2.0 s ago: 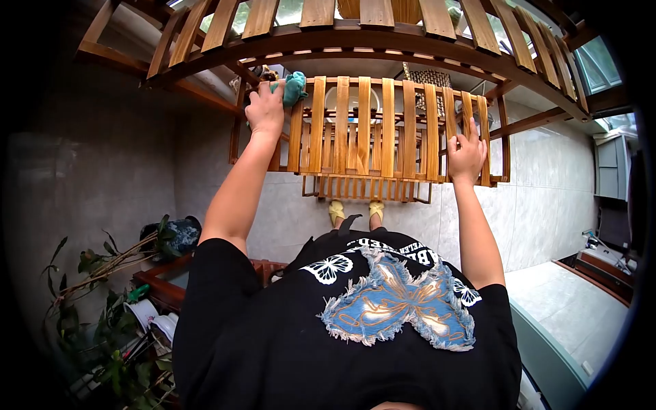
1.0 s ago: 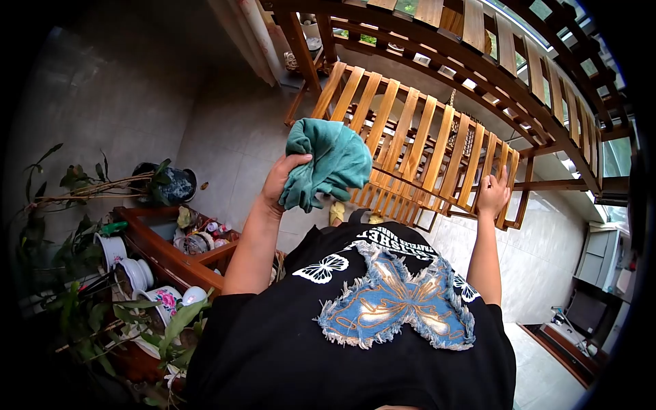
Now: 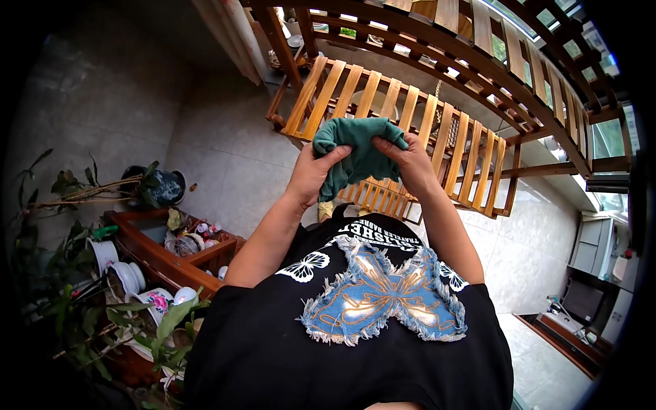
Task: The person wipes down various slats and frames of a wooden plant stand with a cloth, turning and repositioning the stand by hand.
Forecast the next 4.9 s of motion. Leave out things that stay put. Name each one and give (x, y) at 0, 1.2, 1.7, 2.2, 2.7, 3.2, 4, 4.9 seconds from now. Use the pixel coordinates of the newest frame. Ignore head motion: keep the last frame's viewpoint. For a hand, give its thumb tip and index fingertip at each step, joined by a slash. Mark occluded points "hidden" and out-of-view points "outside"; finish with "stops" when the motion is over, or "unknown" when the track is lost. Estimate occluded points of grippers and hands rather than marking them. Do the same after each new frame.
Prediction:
teal cloth: (358, 150) (328, 169) (276, 91) (275, 119) (275, 141) (274, 140) (328, 147) (268, 146)
left hand: (344, 144)/(347, 136) (326, 150)/(322, 134) (269, 98)/(285, 83) (272, 134)/(274, 107) (269, 150)/(276, 128) (270, 148)/(276, 128) (318, 158)/(325, 130) (273, 134)/(277, 119)
right hand: (375, 138)/(369, 132) (343, 147)/(343, 141) (397, 130)/(405, 111) stops

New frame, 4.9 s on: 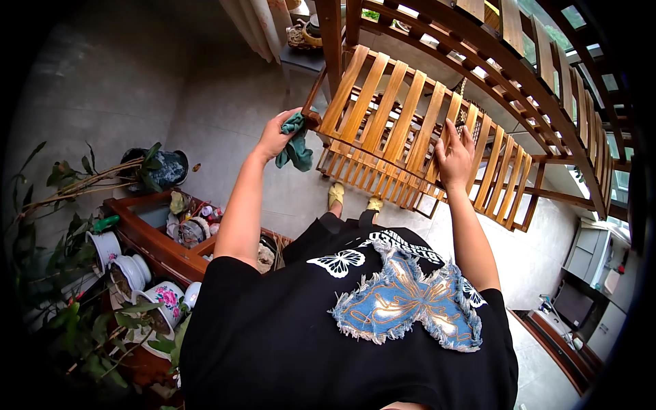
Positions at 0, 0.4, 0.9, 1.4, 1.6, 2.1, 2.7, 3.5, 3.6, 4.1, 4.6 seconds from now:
teal cloth: (295, 141) (295, 128) (302, 182) (329, 195) (389, 222) (541, 247) (532, 269) (550, 237) (551, 233) (626, 255) (622, 213)
left hand: (301, 128)/(306, 112) (296, 123)/(296, 101) (301, 174)/(309, 159) (330, 195)/(335, 182) (389, 226)/(398, 206) (544, 264)/(534, 229) (529, 224)/(535, 205) (514, 215)/(517, 199) (508, 222)/(512, 206) (511, 232)/(515, 218) (510, 231)/(515, 217)
right hand: (439, 140)/(449, 121) (441, 139)/(448, 120) (441, 140)/(449, 121) (441, 139)/(453, 123) (459, 183)/(473, 158) (529, 277)/(544, 235) (535, 267)/(534, 258) (552, 235)/(550, 229) (553, 233)/(551, 224) unknown

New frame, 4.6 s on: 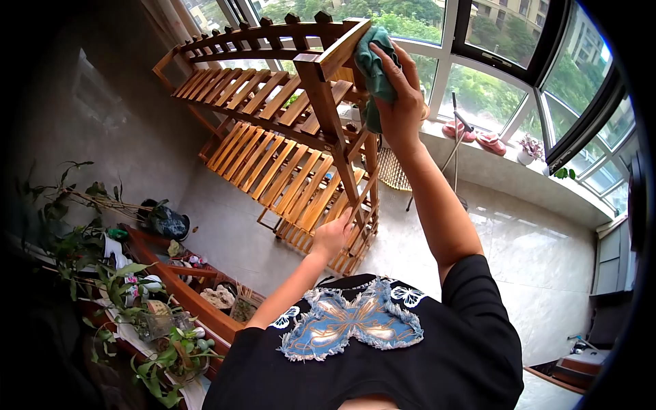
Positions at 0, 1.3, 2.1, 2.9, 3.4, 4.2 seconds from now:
teal cloth: (375, 70) (405, 126) (365, 162) (367, 102) (370, 160) (378, 175)
right hand: (377, 80)/(374, 48) (407, 131)/(413, 106) (360, 173)/(367, 142) (376, 113)/(359, 92) (369, 171)/(373, 143) (377, 186)/(375, 168)

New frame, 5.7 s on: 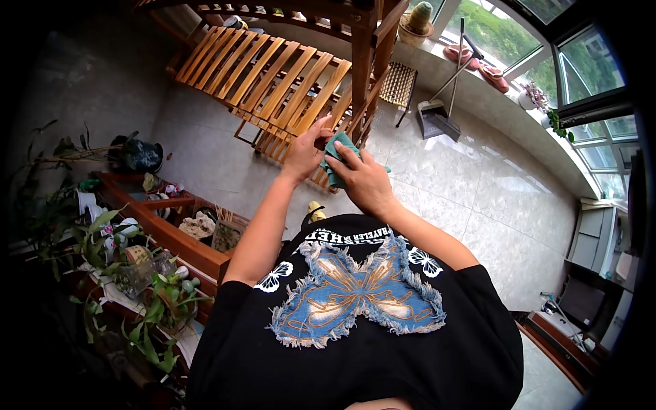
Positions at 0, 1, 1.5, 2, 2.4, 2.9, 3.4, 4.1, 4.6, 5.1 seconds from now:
teal cloth: (340, 157) (382, 93) (395, 96) (378, 125) (361, 155) (349, 183) (363, 133) (332, 180) (389, 181) (408, 214)
left hand: (326, 150)/(329, 116) (317, 148)/(332, 125) (316, 120)/(317, 105) (319, 120)/(321, 105) (320, 118)/(322, 102) (320, 118)/(322, 102) (317, 117)/(320, 102) (292, 119)/(294, 103) (296, 117)/(298, 102) (300, 115)/(300, 103)
right hand: (347, 176)/(328, 158) (385, 116)/(378, 92) (388, 104)/(401, 83) (373, 141)/(381, 117) (358, 173)/(362, 151) (352, 176)/(347, 173) (359, 154)/(371, 127) (335, 170)/(329, 166) (395, 171)/(388, 176) (408, 206)/(405, 207)

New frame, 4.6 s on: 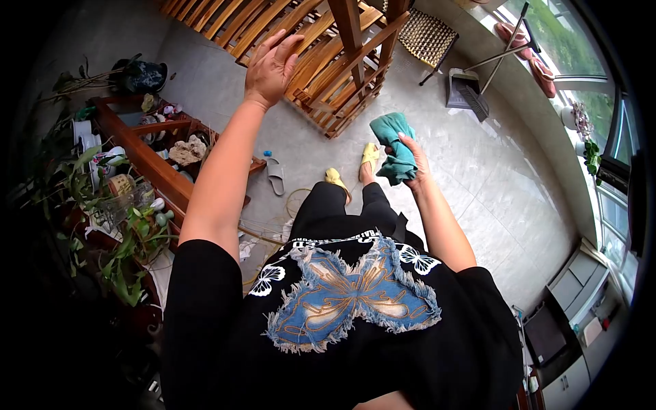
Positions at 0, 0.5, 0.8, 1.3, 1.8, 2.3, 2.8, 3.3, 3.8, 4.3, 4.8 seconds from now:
teal cloth: (395, 147) (406, 187) (404, 187) (431, 179) (433, 158) (408, 116) (389, 73) (380, 91) (365, 110) (365, 95) (354, 120)
left hand: (298, 51)/(305, 35) (305, 49)/(307, 35) (275, 64)/(268, 48) (302, 203)/(301, 199) (331, 168)/(327, 156) (318, 88)/(316, 77) (338, 79)/(332, 69) (334, 77)/(331, 68) stops
right hand: (405, 138)/(396, 140) (409, 180)/(405, 179) (407, 178)/(403, 180) (426, 174)/(427, 171) (428, 154)/(430, 150) (407, 109)/(412, 103) (388, 82)/(386, 74) (381, 100)/(378, 88) (362, 116)/(366, 100) (364, 102)/(362, 94) (354, 131)/(349, 119)

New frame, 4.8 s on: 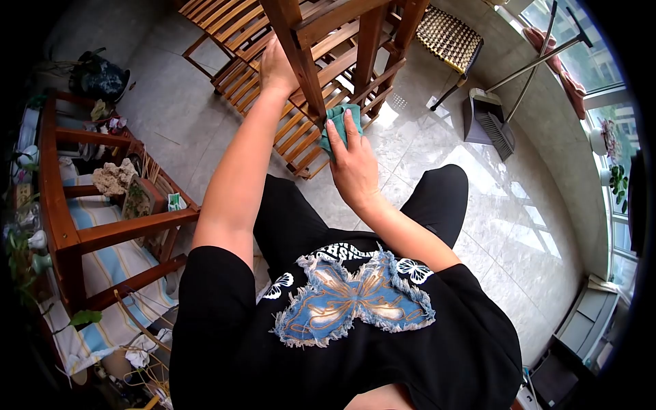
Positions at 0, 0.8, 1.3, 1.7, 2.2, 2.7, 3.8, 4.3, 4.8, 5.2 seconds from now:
teal cloth: (340, 127) (381, 105) (335, 143) (301, 176) (384, 138) (371, 122) (311, 189) (350, 143) (375, 138) (375, 125)
left hand: (303, 44)/(300, 29) (306, 49)/(294, 43) (305, 45)/(294, 35) (306, 43)/(302, 27) (305, 42)/(306, 26) (309, 39)/(309, 27) stops
right hand: (339, 153)/(330, 123) (377, 112)/(386, 88) (334, 165)/(334, 137) (302, 192)/(294, 177) (385, 133)/(391, 130) (366, 137)/(372, 120) (313, 181)/(309, 178) (340, 153)/(333, 142) (375, 128)/(376, 125) (370, 124)/(364, 114)

